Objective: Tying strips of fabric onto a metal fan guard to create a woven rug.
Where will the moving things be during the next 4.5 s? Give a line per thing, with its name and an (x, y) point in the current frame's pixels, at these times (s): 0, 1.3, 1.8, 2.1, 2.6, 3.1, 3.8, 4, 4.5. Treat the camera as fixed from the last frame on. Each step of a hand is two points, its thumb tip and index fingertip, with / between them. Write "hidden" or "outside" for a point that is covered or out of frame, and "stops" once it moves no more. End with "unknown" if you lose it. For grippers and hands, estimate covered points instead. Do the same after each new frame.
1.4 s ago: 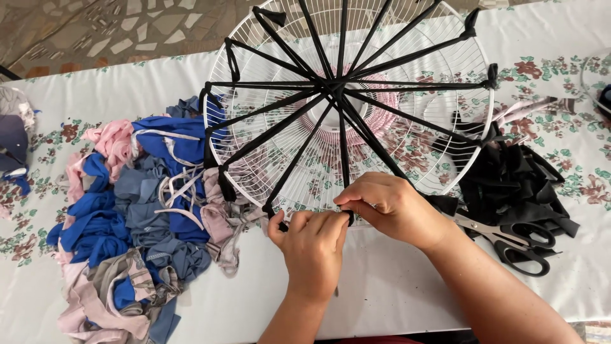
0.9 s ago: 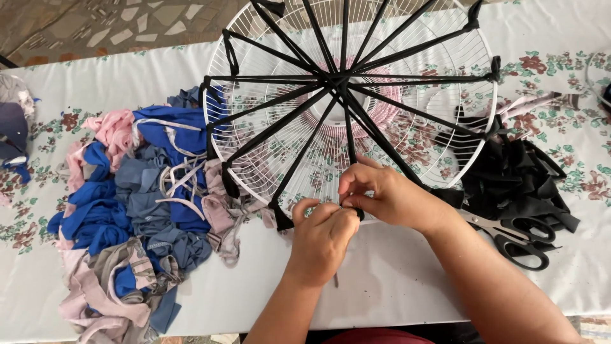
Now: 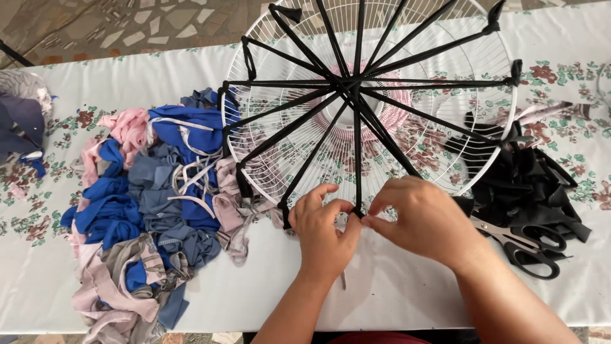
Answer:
black fabric strip: (358, 161) (355, 160) (363, 159) (358, 148) (362, 158) (359, 157) (358, 152) (342, 143) (350, 156)
left hand: (355, 216)/(353, 214) (361, 209)/(357, 219) (371, 186)/(361, 203) (366, 157)/(355, 175) (363, 187)/(357, 201) (362, 180)/(353, 188) (367, 161)/(347, 174) (349, 135)/(355, 152) (345, 187)/(342, 164)
right hand: (373, 222)/(378, 219) (366, 217)/(376, 222) (371, 229)/(382, 231) (373, 246)/(389, 252) (372, 230)/(377, 213) (358, 223)/(366, 224) (350, 224)/(364, 216) (348, 237)/(361, 218) (357, 232)/(362, 212)

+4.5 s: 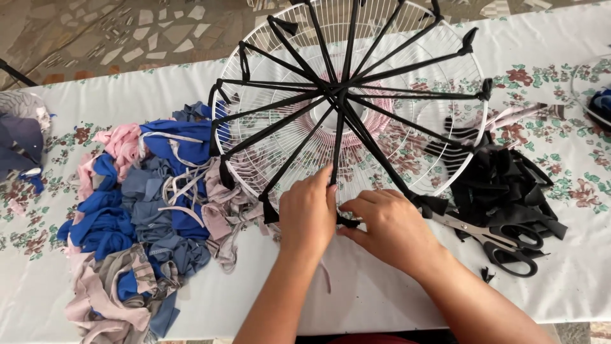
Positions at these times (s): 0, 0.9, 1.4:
white wire fan guard with black fabric spokes: (349, 101) (354, 76) (353, 96)
black fabric strip: (336, 161) (329, 144) (315, 146)
left hand: (332, 190)/(329, 168) (308, 178)/(297, 159) (281, 162)/(294, 169)
right hand: (343, 232)/(348, 213) (378, 178)/(385, 153) (364, 192)/(364, 165)

